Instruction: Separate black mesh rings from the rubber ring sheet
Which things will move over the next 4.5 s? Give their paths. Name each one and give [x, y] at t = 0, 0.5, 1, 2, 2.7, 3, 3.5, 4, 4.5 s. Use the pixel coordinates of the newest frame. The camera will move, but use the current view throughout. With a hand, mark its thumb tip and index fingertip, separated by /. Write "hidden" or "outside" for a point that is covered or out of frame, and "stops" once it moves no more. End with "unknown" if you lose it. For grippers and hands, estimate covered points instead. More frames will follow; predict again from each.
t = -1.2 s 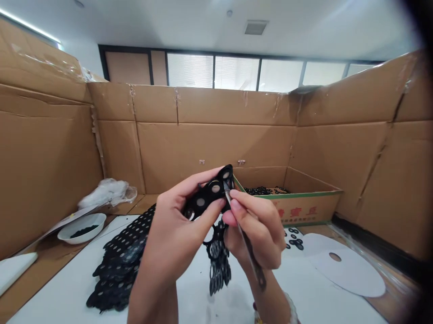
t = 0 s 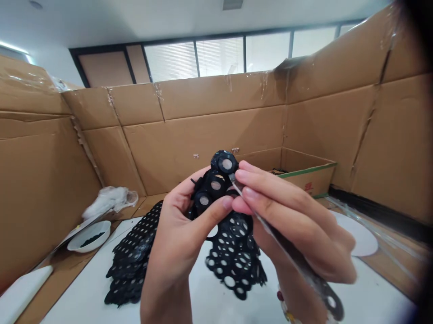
black rubber ring sheet: [227, 229] [233, 223] [228, 229] [237, 232] [238, 224] [232, 229] [239, 240] [246, 248] [247, 248]
metal tweezers: [281, 241] [284, 245] [280, 241] [320, 243] [306, 235] [325, 205] [275, 160] [267, 160] [292, 158]
left hand: [234, 194]/[225, 169] [241, 205]/[226, 164] [244, 213]/[228, 171] [240, 206]/[234, 193] [248, 201]/[240, 178] [237, 207]/[229, 201] [223, 207]/[209, 208] [234, 223]/[230, 198] [228, 218]/[224, 192]
right hand: [239, 201]/[234, 197] [252, 214]/[251, 225] [261, 219]/[264, 225] [276, 207]/[293, 206] [261, 196]/[265, 191] [260, 187]/[261, 187] [253, 156]/[253, 176] [257, 155]/[254, 173] [281, 147]/[271, 170]

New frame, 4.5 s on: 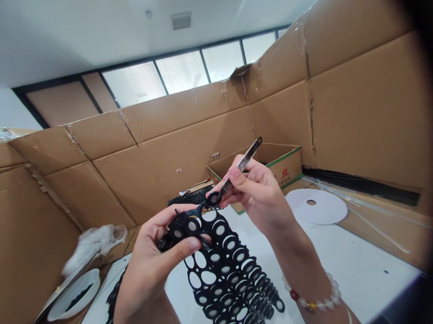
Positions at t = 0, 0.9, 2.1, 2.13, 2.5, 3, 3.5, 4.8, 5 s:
black rubber ring sheet: [220, 261] [200, 271] [210, 248] [209, 248] [205, 245] [162, 250] [180, 243] [204, 232] [205, 228]
metal tweezers: [239, 168] [236, 190] [245, 187] [244, 187] [243, 186] hidden hidden hidden hidden
left hand: [204, 235]/[198, 210] [185, 241]/[180, 224] [179, 229]/[166, 201] [179, 229]/[166, 201] [173, 225]/[160, 201] [120, 219]/[117, 196] [130, 223]/[115, 202] [172, 215]/[187, 191] [169, 257]/[204, 217]
right hand: [224, 165]/[231, 180] [205, 177]/[201, 194] [207, 180]/[223, 196] [206, 180]/[222, 196] [206, 177]/[217, 194] [196, 219]/[195, 213] [199, 203]/[203, 206] [207, 177]/[206, 175] [217, 169]/[215, 168]

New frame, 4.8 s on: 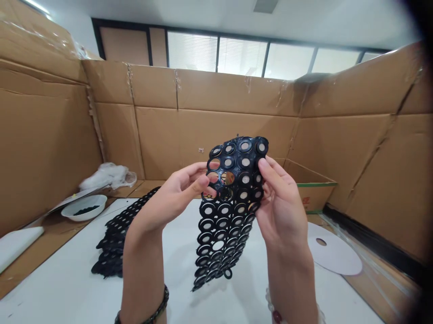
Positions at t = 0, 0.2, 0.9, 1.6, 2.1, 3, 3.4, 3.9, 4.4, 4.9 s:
black rubber ring sheet: [230, 205] [235, 202] [246, 205] [223, 180] [214, 177] [277, 209] [237, 241] [250, 204] [217, 201] [211, 213]
left hand: [213, 175]/[222, 163] [205, 207]/[234, 193] [226, 245]/[244, 234] [208, 158]/[224, 167] [185, 179]/[199, 147] [239, 196]/[235, 180] [254, 222]/[254, 213] [244, 191]/[241, 205] [212, 165]/[220, 164] [217, 172]/[227, 165]
right hand: [257, 157]/[254, 156] [268, 155]/[265, 154] [277, 154]/[267, 155] [249, 167]/[233, 181] [250, 178]/[248, 184] [268, 157]/[265, 172] [254, 166]/[245, 195] [259, 153]/[245, 174] [280, 163]/[279, 149] [250, 169]/[242, 149]

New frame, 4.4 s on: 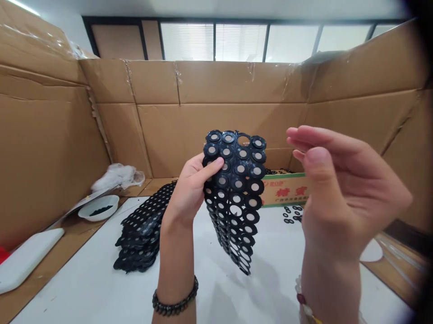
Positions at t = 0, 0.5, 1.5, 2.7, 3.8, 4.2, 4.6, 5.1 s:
black rubber ring sheet: [235, 193] [231, 206] [233, 216] [197, 208] [197, 201] [202, 183] [188, 195] [187, 190]
pair of small black mesh rings: hidden hidden hidden [236, 176] [228, 176] [226, 177] [239, 175] [237, 179]
left hand: [227, 157]/[236, 155] [234, 164]/[244, 156] [243, 181]/[261, 165] [185, 166]/[182, 160] [189, 163]/[185, 156] [195, 162]/[193, 153] [179, 164]/[175, 153] [179, 164]/[175, 157]
right hand: [311, 148]/[311, 131] [271, 158]/[264, 136] [243, 165]/[242, 161] [233, 160]/[233, 163] unknown

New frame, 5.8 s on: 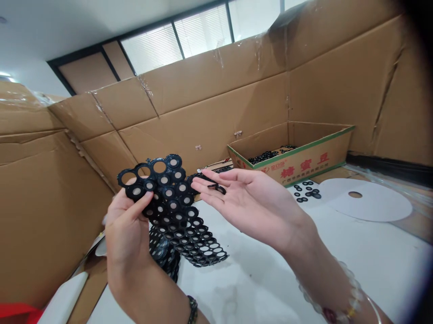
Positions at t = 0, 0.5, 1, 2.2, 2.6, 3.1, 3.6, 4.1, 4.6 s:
black rubber ring sheet: [175, 214] [171, 219] [169, 216] [171, 221] [168, 218] [168, 221] [166, 220] [165, 217] [190, 218]
pair of small black mesh rings: [217, 188] [213, 184] [209, 173] [212, 190] [211, 190] [208, 194] [202, 204] [227, 187] hidden
left hand: [159, 188]/[152, 180] [153, 190]/[146, 181] [152, 192]/[145, 184] [152, 195]/[144, 187] [150, 196]/[144, 187] [149, 197]/[144, 188] [148, 197]/[142, 189] [148, 196]/[142, 190] [175, 184]/[170, 179]
right hand: [218, 176]/[201, 169] [210, 179]/[196, 169] [205, 175]/[195, 160] [209, 181]/[199, 173] [210, 181]/[199, 173] [209, 179]/[195, 176] [208, 181]/[191, 182] [238, 164]/[223, 168] unknown

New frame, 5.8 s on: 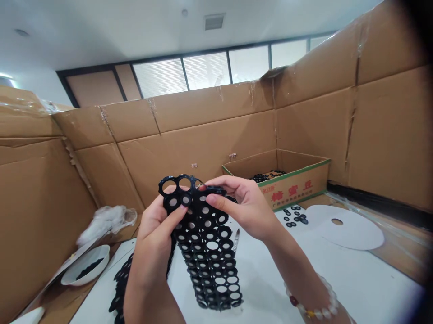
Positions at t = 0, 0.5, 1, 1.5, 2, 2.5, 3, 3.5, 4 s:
black rubber ring sheet: [206, 238] [226, 245] [185, 229] [197, 238] [190, 245] [166, 253] [163, 241] [184, 251] [202, 226]
metal tweezers: [237, 238] [232, 244] [231, 246] [224, 229] [238, 172] [199, 225] [194, 217] [207, 229] [229, 217]
left hand: [191, 199]/[192, 192] [214, 185]/[204, 189] [184, 190]/[175, 188] [198, 193]/[185, 191] [188, 191]/[172, 190] [171, 202]/[161, 197] [174, 202]/[166, 188] [187, 196]/[173, 191] [209, 196]/[203, 175]
right hand: [202, 197]/[201, 191] [216, 174]/[202, 199] [224, 234]/[227, 228] [221, 230]/[224, 223] [239, 170]/[223, 166] [198, 230]/[189, 233] [191, 223]/[185, 230] [197, 218]/[189, 215] [214, 202]/[214, 213]

